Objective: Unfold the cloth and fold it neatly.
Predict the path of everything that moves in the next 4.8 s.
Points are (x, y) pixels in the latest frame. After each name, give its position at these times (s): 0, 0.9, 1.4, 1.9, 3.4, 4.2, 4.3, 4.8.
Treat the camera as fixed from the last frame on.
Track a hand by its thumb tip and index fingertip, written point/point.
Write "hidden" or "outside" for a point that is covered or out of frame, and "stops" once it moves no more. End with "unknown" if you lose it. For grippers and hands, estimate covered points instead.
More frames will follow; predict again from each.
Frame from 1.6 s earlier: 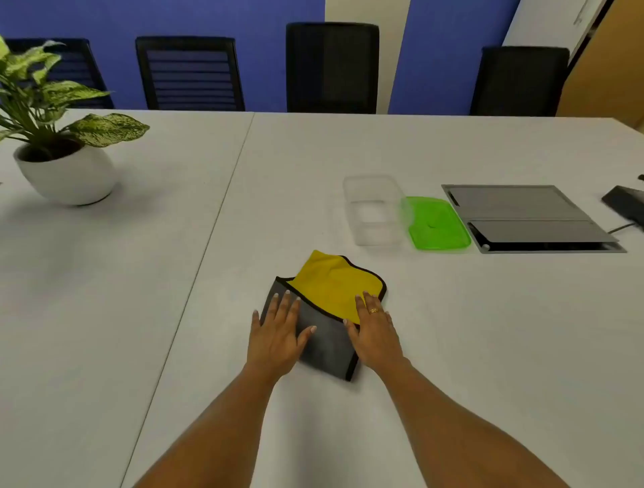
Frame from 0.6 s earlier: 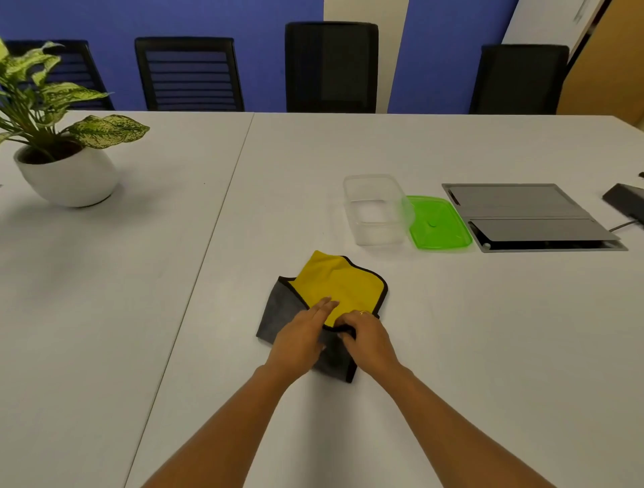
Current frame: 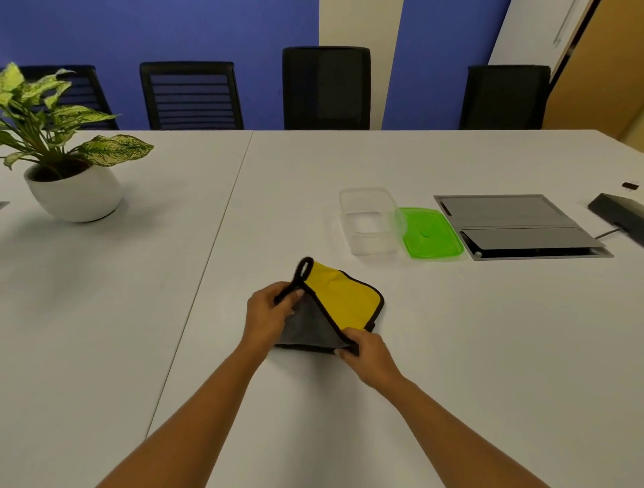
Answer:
yellow and gray cloth: (328, 310) (313, 299) (317, 296) (320, 331) (316, 338) (315, 351) stops
left hand: (297, 289)/(301, 288) (190, 232)/(193, 233) (155, 207)/(163, 217) (30, 181)/(70, 208) (229, 284)/(226, 275) (218, 375)/(214, 365) (220, 384)/(215, 374) (265, 390)/(268, 381)
right hand: (333, 347)/(331, 338) (418, 234)/(417, 232) (460, 205)/(461, 198) (562, 184)/(557, 171) (398, 283)/(412, 270) (407, 352)/(423, 351) (410, 358)/(427, 355) (395, 373)/(416, 363)

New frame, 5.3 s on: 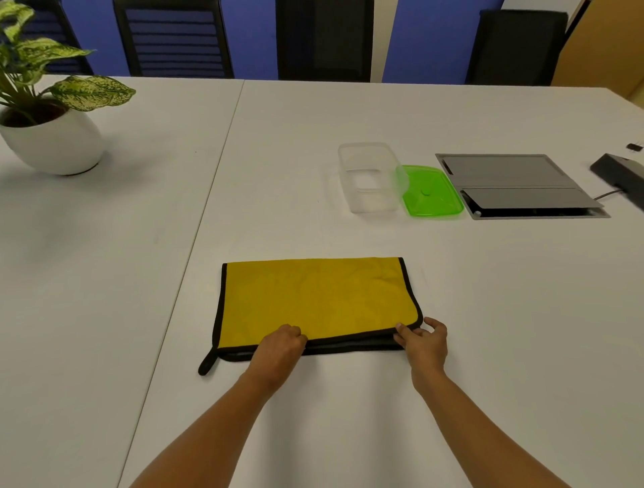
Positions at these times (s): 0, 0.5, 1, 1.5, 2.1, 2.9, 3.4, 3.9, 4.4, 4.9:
left hand: (290, 390)/(294, 372) (285, 376)/(288, 370) (296, 382)/(294, 372) (297, 386)/(294, 374) (258, 325)/(274, 294) (251, 354)/(242, 356) (300, 393)/(303, 377) (324, 347)/(318, 345) (310, 324)/(302, 312) (310, 323)/(304, 321)
right hand: (398, 325)/(422, 316) (405, 330)/(423, 330) (411, 334)/(417, 338) (409, 336)/(418, 341) (409, 337)/(419, 340) (411, 338)/(418, 341) (335, 346)/(331, 339) (330, 342)/(334, 344) (316, 336)/(314, 313) (307, 284)/(311, 262)

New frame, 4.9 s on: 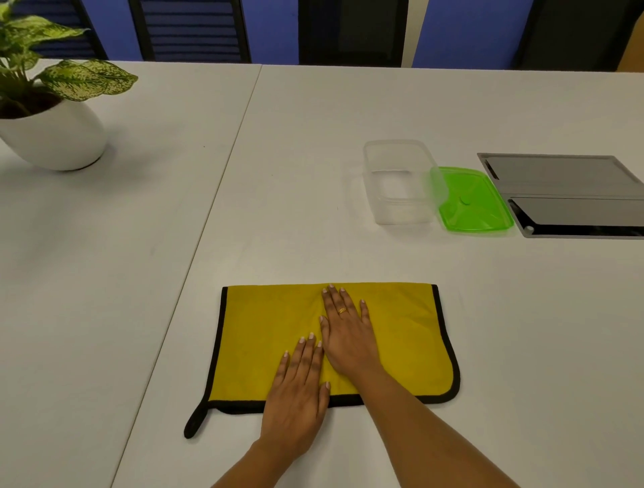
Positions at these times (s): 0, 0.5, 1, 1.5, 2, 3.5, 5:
yellow and gray cloth: (330, 344) (331, 343) (329, 341) (332, 342) (334, 343) (328, 364) (313, 354)
left hand: (322, 370)/(315, 358) (320, 311)/(318, 283) (308, 312)/(281, 275) (268, 312)/(239, 280) (262, 313)/(233, 284) (325, 310)/(319, 303) (280, 343)/(269, 310)
right hand: (321, 314)/(326, 286) (322, 313)/(325, 285) (330, 307)/(342, 277) (398, 301)/(415, 276) (426, 321)/(447, 309) (318, 331)/(317, 319) (296, 379)/(287, 355)

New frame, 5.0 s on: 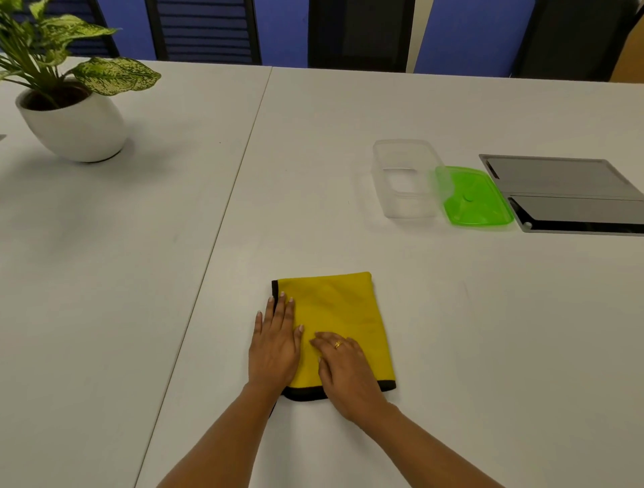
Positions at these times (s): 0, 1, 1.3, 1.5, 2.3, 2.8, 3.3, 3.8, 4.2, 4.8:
left hand: (300, 322)/(288, 292) (300, 321)/(284, 291) (298, 321)/(285, 291) (297, 320)/(285, 290) (317, 318)/(307, 297) (312, 304)/(284, 273) (313, 306)/(285, 274) (308, 311)/(283, 281) (289, 299)/(265, 284) (291, 289)/(288, 279)
right hand: (316, 353)/(307, 333) (325, 332)/(332, 300) (300, 314)/(298, 283) (297, 305)/(294, 278) (356, 295)/(362, 271) (355, 296)/(362, 271) (362, 325)/(362, 295) (370, 340)/(366, 315) (368, 296)/(384, 291) (383, 293)/(381, 288)

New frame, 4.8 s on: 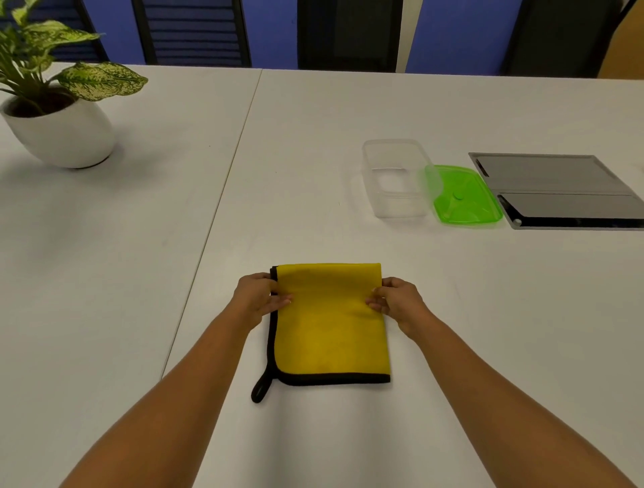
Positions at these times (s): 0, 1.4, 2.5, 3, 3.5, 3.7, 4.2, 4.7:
yellow and gray cloth: (328, 323) (334, 368) stops
left hand: (280, 291)/(277, 281) (281, 368)/(281, 341) (283, 380)/(299, 347) (348, 369)/(333, 336) (350, 374)/(329, 345) (358, 402)/(328, 348) (350, 388)/(324, 363) (323, 368)/(331, 334)
right hand: (373, 293)/(371, 287) (375, 351)/(388, 348) (374, 365)/(381, 359) (375, 365)/(381, 359) (349, 344)/(343, 327) (338, 354)/(335, 323) (332, 361)/(334, 330) (328, 363)/(333, 327)

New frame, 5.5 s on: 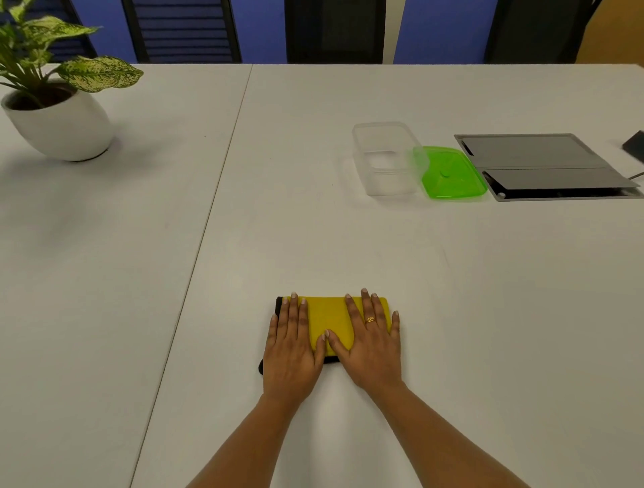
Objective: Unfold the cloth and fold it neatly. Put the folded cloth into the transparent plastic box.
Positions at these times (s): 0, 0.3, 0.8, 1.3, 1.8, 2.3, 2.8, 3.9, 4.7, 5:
yellow and gray cloth: (332, 328) (333, 327) (332, 327) (332, 328) (330, 308) (333, 325) (331, 328) (316, 327) (276, 305) (272, 306)
left hand: (325, 326)/(301, 302) (328, 334)/(298, 304) (330, 339)/(298, 297) (298, 336)/(301, 288) (280, 342)/(290, 316) (312, 330)/(304, 331) (326, 320)/(320, 316) (310, 319)/(293, 310) (281, 286)/(265, 267) (315, 266)/(300, 247)
right hand: (330, 328)/(350, 294) (339, 325)/(367, 292) (354, 317)/(385, 288) (366, 319)/(365, 292) (385, 324)/(368, 297) (354, 323)/(367, 333) (327, 342)/(327, 315) (333, 324)/(346, 288) (298, 293)/(305, 269) (336, 237)/(342, 219)

